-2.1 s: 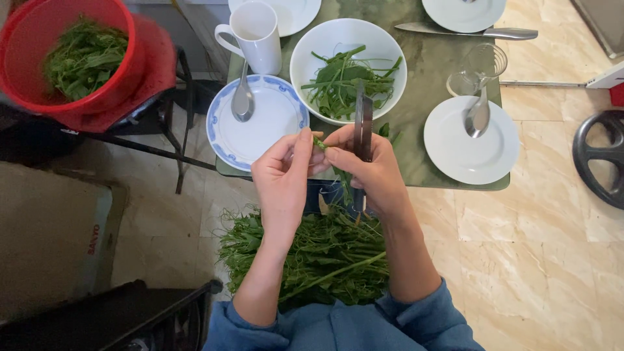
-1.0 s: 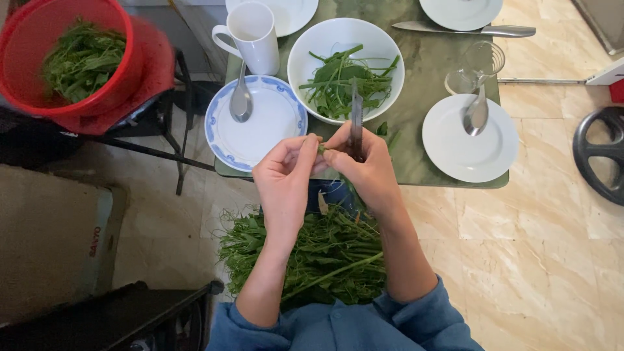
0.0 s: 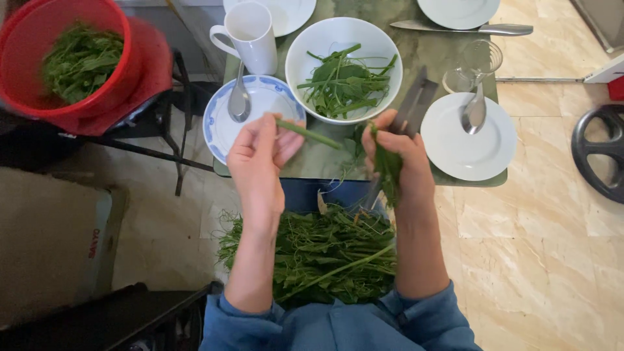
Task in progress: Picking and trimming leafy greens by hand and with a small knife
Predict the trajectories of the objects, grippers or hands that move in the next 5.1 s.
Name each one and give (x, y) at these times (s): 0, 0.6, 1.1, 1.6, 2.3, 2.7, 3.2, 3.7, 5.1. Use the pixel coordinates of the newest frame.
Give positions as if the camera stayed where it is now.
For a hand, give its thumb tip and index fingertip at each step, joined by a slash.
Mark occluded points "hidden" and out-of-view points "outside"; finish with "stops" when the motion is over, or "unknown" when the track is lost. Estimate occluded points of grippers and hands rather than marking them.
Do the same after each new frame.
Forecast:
metal peeler knife: (400, 135) (433, 141) (379, 167) (356, 174) (336, 191) (334, 195) (353, 188) (391, 179) (459, 243)
leafy green shoot: (386, 166) (387, 157) (337, 138) (311, 142) (307, 155) (299, 163) (267, 157) (230, 150) (334, 65)
short green stem piece: (308, 134) (331, 104) (331, 104) (331, 104) (331, 104) (331, 104) (331, 104) (331, 104) hidden
left hand: (267, 120)/(279, 119) (392, 134)/(385, 113) (329, 138)/(335, 119) (299, 144)/(308, 126) (305, 167)/(303, 143) (274, 159)/(281, 148) (227, 156)/(240, 146) (184, 154)/(195, 142) (335, 59)/(311, 35)
right hand: (384, 135)/(380, 127) (416, 129)/(412, 124) (385, 144)/(366, 114) (358, 159)/(339, 132) (347, 168)/(323, 150) (344, 170)/(315, 156) (365, 156)/(345, 152) (407, 150)/(398, 166) (444, 243)/(443, 231)

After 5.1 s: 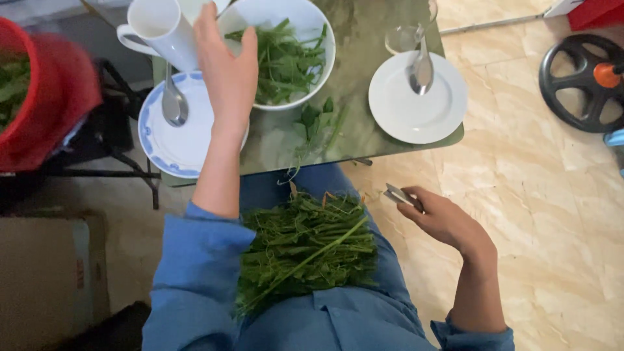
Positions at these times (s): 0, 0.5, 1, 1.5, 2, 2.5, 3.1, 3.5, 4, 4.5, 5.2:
metal peeler knife: (414, 203) (394, 202) (398, 198) (434, 187) (399, 198) (371, 228) (369, 260) (338, 279) (347, 251) (341, 247) (408, 210)
bunch of leaf and stem scraps: (318, 129) (318, 129) (329, 127) (395, 193) hidden hidden hidden hidden hidden hidden hidden
long green shoot with leaves: (310, 258) (310, 258) (310, 258) (310, 258) (310, 258) (305, 247) (291, 175) (300, 177) (293, 178) (309, 187) (348, 183)
left hand: (248, 30)/(214, 7) (267, 173)/(259, 163) (314, 150)/(315, 125) (386, 205)/(394, 190) (281, 247)/(276, 241) (289, 290)/(281, 284) (284, 242)/(285, 222) (286, 257)/(286, 239) (265, 249)/(281, 243) (283, 256)/(292, 251) (307, 237)/(315, 224)
right hand: (399, 206)/(400, 194) (379, 206)/(381, 181) (382, 203)/(383, 178) (418, 194)/(418, 161) (390, 212)/(402, 202) (359, 248)/(367, 233) (372, 235)/(345, 197) (330, 271)/(308, 213) (316, 258)/(301, 222) (306, 240)/(314, 232) (381, 200)/(380, 190)

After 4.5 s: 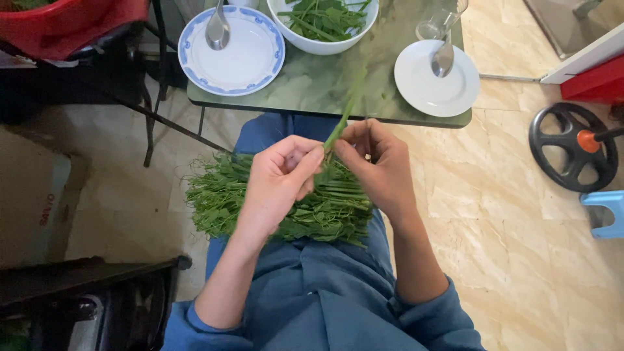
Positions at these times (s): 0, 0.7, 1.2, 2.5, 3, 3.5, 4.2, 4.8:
metal peeler knife: (370, 156) (434, 131) (399, 170) (364, 168) (365, 165) (359, 164) (376, 160) (400, 147)
long green shoot with leaves: (330, 144) (372, 148) (360, 127) (330, 119) (316, 120) (336, 114) (311, 100) (292, 90)
left hand: (317, 152)/(324, 153) (336, 153)/(343, 147) (345, 133)/(350, 120) (307, 141)/(329, 111) (316, 121)/(311, 91) (334, 128)/(333, 105) (247, 86)/(252, 82) (216, 84)/(222, 82)
right hand: (341, 143)/(347, 139) (412, 119)/(413, 111) (377, 131)/(386, 79) (367, 138)/(342, 116) (370, 130)/(346, 115) (373, 131)/(352, 123) (389, 119)/(363, 102) (420, 115)/(398, 107)

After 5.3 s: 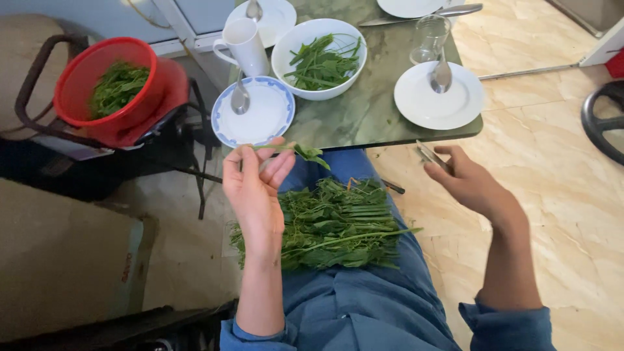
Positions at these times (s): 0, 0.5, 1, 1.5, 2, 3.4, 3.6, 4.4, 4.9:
metal peeler knife: (441, 163) (407, 193) (392, 197) (389, 200) (386, 204) (308, 183) (333, 170) (427, 214) (432, 189)
long green shoot with leaves: (294, 150) (333, 165) (342, 160) (339, 166) (345, 155) (208, 145) (209, 146) hidden hidden
long green shoot with tendrils: (351, 238) (351, 238) (351, 238) (351, 238) (351, 238) (351, 238) (351, 238) (351, 238) (362, 262)
left hand: (244, 148)/(251, 147) (316, 150)/(316, 141) (338, 161)/(341, 156) (343, 170)/(340, 163) (333, 162)/(333, 148) (154, 162)/(166, 154) (155, 163)/(166, 155) unknown
right hand: (429, 165)/(430, 157) (391, 177)/(372, 148) (376, 184)/(357, 146) (374, 192)/(354, 161) (372, 179)/(353, 152) (307, 148)/(287, 127) (335, 130)/(315, 125) (415, 218)/(416, 200) (419, 194)/(427, 171)

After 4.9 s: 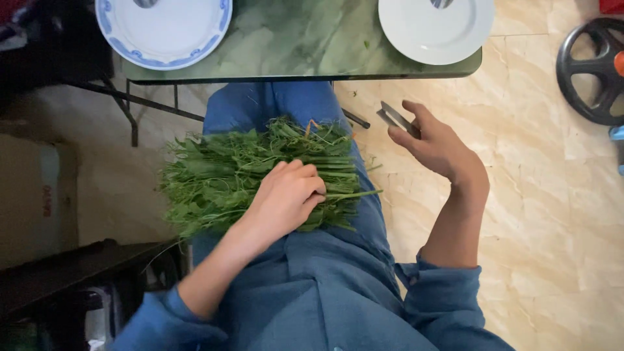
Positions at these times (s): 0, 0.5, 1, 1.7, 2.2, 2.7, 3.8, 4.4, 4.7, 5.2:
metal peeler knife: (407, 125) (357, 143) (303, 161) (302, 163) (328, 145) (333, 130) (271, 172) (286, 160) stops
long green shoot with tendrils: (317, 198) (271, 108) (270, 111) (269, 111) (267, 137) (279, 127) (237, 94) (320, 89) (404, 43) (322, 21)
bare green stalk end: hidden hidden hidden hidden hidden hidden hidden (394, 144) (476, 130) (355, 102)
left hand: (322, 200)/(318, 195) (261, 134)/(262, 113) (249, 134)/(252, 111) (243, 133)/(246, 114) (237, 153)/(243, 138) (251, 145)/(256, 123) (204, 118)/(206, 94) (263, 106)/(306, 67) (349, 54)/outside (299, 24)/outside
right hand: (391, 131)/(403, 101) (364, 124)/(325, 75) (299, 138)/(268, 95) (298, 130)/(262, 109) (292, 155)/(288, 141) (305, 146)/(299, 148) (269, 179)/(255, 140) (360, 101)/(324, 110) (478, 51)/(432, 77) (344, 34)/(330, 44)

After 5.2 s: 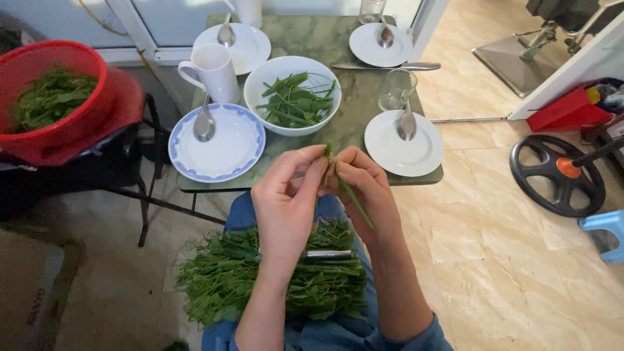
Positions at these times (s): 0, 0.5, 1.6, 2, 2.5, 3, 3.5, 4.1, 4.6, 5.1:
long green shoot with tendrils: (328, 154) (310, 180) (306, 189) (290, 191) (271, 190) (297, 189) (312, 184) (345, 180) (345, 180) (349, 201)
bare green stalk end: (356, 203) (353, 208) (379, 220) (445, 250) (536, 258) hidden hidden hidden hidden hidden
left hand: (321, 163)/(322, 149) (293, 152)/(301, 141) (247, 139)/(260, 148) (214, 143)/(231, 148) (181, 153)/(198, 158) (220, 143)/(235, 147) (260, 150)/(221, 129) (313, 180)/(321, 164) (328, 185)/(335, 168) (333, 174)/(336, 173)
right hand: (346, 165)/(337, 171) (336, 174)/(328, 176) (375, 195)/(366, 201) (468, 231)/(448, 238) (568, 236)/(537, 246) (338, 195)/(327, 188) (325, 196)/(320, 194) (353, 179)/(343, 178) (353, 173)/(343, 178) (342, 181)/(339, 185)

